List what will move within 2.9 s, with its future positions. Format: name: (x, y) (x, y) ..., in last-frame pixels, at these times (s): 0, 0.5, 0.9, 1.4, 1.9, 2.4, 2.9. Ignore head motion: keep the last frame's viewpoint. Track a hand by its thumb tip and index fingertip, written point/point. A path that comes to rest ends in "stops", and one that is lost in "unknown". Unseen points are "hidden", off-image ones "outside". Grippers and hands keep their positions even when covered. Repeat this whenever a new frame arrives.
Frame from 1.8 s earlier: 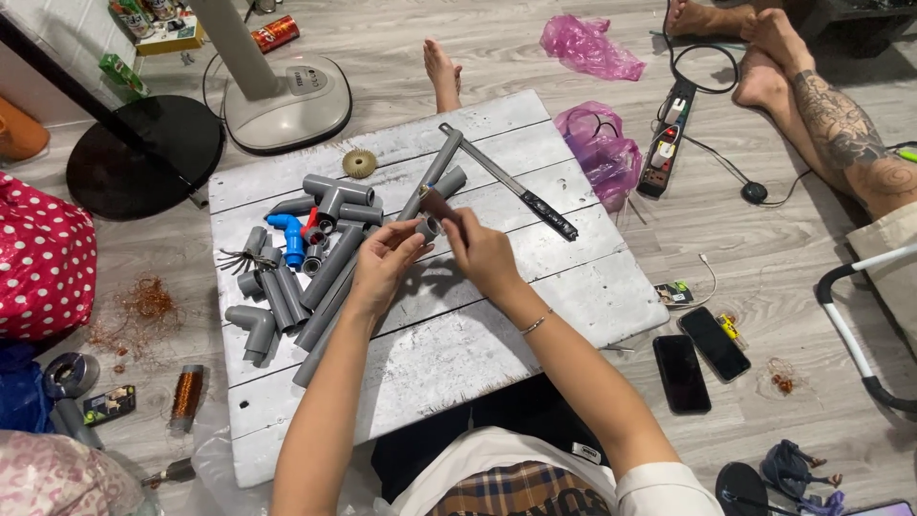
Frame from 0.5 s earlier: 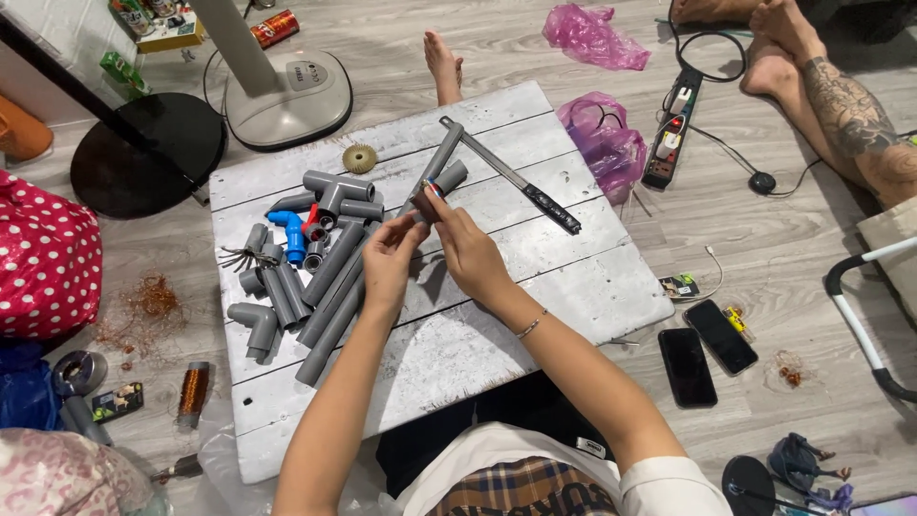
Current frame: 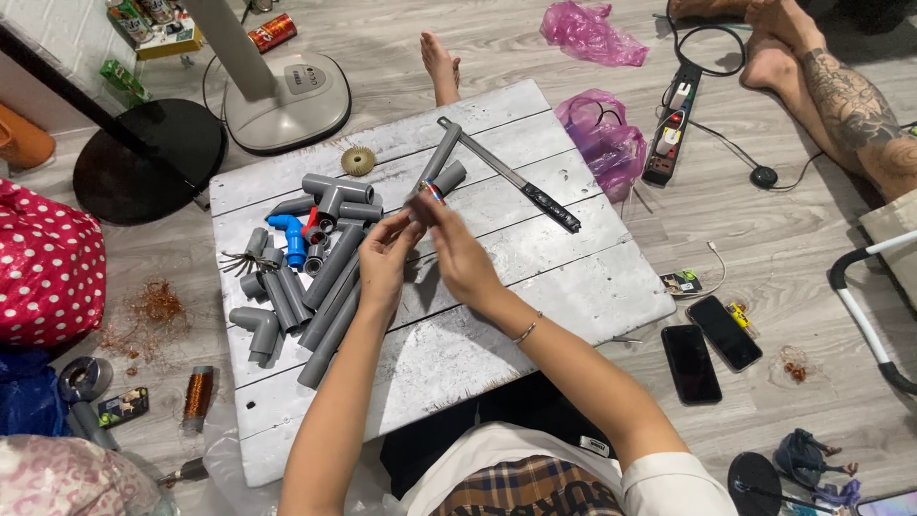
brown sandpaper sheet: (421, 209) (440, 202) stops
left hand: (418, 226)/(412, 214) (443, 233)/(431, 218) (438, 233)/(428, 220) (444, 236)/(432, 217) (442, 232)/(431, 217) (431, 228)/(421, 213) (440, 233)/(429, 217)
right hand: (436, 229)/(425, 192) (454, 225)/(441, 185) (448, 226)/(435, 189) (451, 222)/(437, 184) stops

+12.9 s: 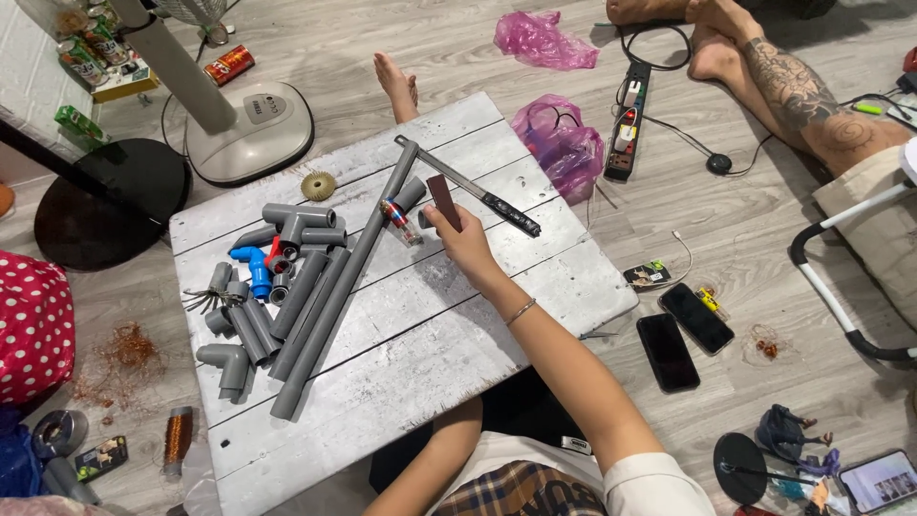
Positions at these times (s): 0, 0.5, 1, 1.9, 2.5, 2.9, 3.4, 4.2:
brown sandpaper sheet: (444, 202) (447, 204) (446, 202) (401, 224) (400, 252) (400, 262) (410, 254) (424, 286)
short grey PVC pipe piece: (426, 218) (429, 219) (428, 219) (373, 243) (371, 250) (369, 257) (339, 282) (380, 291)
right hand: (424, 206)/(433, 222) (428, 207)/(436, 223) (428, 204)/(437, 221) (409, 229)/(395, 227) (392, 263)/(382, 239) (392, 272)/(381, 251) (412, 241)/(392, 237) (410, 254)/(411, 275)

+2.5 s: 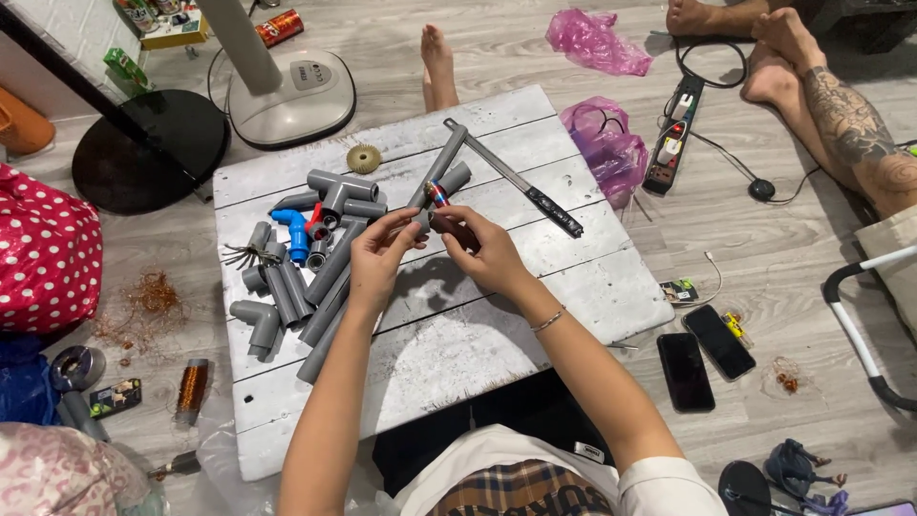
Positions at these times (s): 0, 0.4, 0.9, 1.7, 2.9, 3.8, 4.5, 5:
brown sandpaper sheet: (451, 228) (449, 238) (458, 231) (469, 265) (463, 251) (464, 205) (444, 248) (445, 253)
short grey PVC pipe piece: (421, 222) (419, 229) (386, 251) (426, 264) (385, 253) (421, 239) hidden hidden
left hand: (417, 226)/(415, 210) (413, 230)/(413, 215) (385, 221)/(400, 241) (463, 264)/(452, 262) (423, 258)/(405, 260) (438, 242)/(421, 206) (442, 244)/(434, 220) (430, 242)/(422, 223)
right hand: (442, 237)/(435, 213) (441, 246)/(433, 225) (462, 219)/(441, 212) (459, 231)/(457, 253) (477, 220)/(460, 232) (488, 191)/(500, 190) (448, 242)/(444, 214) (445, 241)/(440, 214)

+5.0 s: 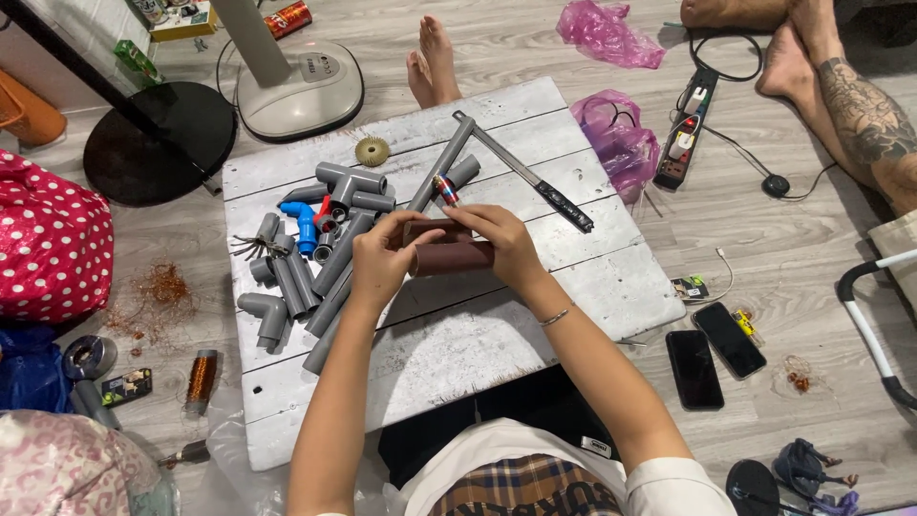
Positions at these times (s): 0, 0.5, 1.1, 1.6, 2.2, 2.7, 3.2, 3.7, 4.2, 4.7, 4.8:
brown sandpaper sheet: (449, 248) (454, 252) (446, 249) (446, 238) (440, 235) (443, 240) (448, 232) (445, 227) (457, 210) (450, 227) (452, 228)

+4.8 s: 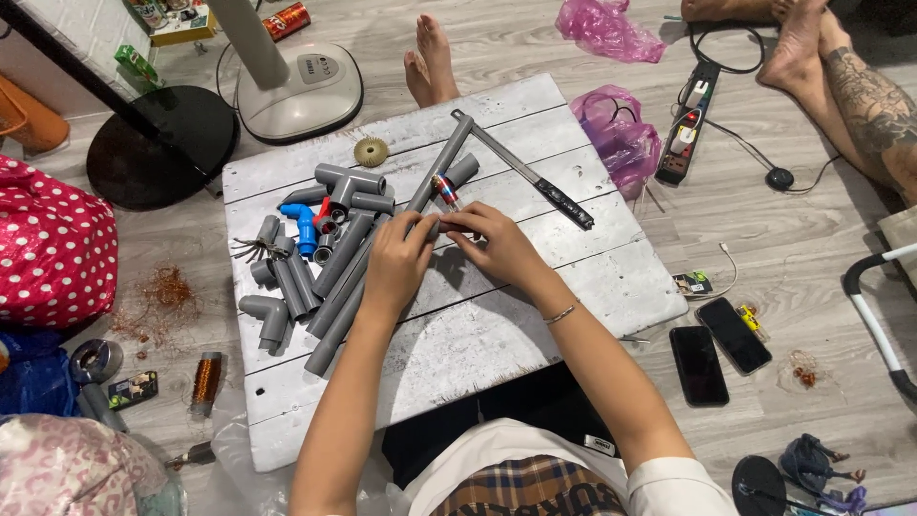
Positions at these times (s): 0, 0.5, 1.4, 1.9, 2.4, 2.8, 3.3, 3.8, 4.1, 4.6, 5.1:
right hand: (448, 237)/(439, 218) (582, 395)/(572, 400) (570, 375)/(578, 355) (496, 503)/(513, 509) (395, 319)/(383, 299) (444, 240)/(435, 215) (451, 227)/(448, 206) (446, 238)/(442, 219) (451, 218)/(451, 233) (446, 238)/(442, 204) (453, 224)/(447, 213)

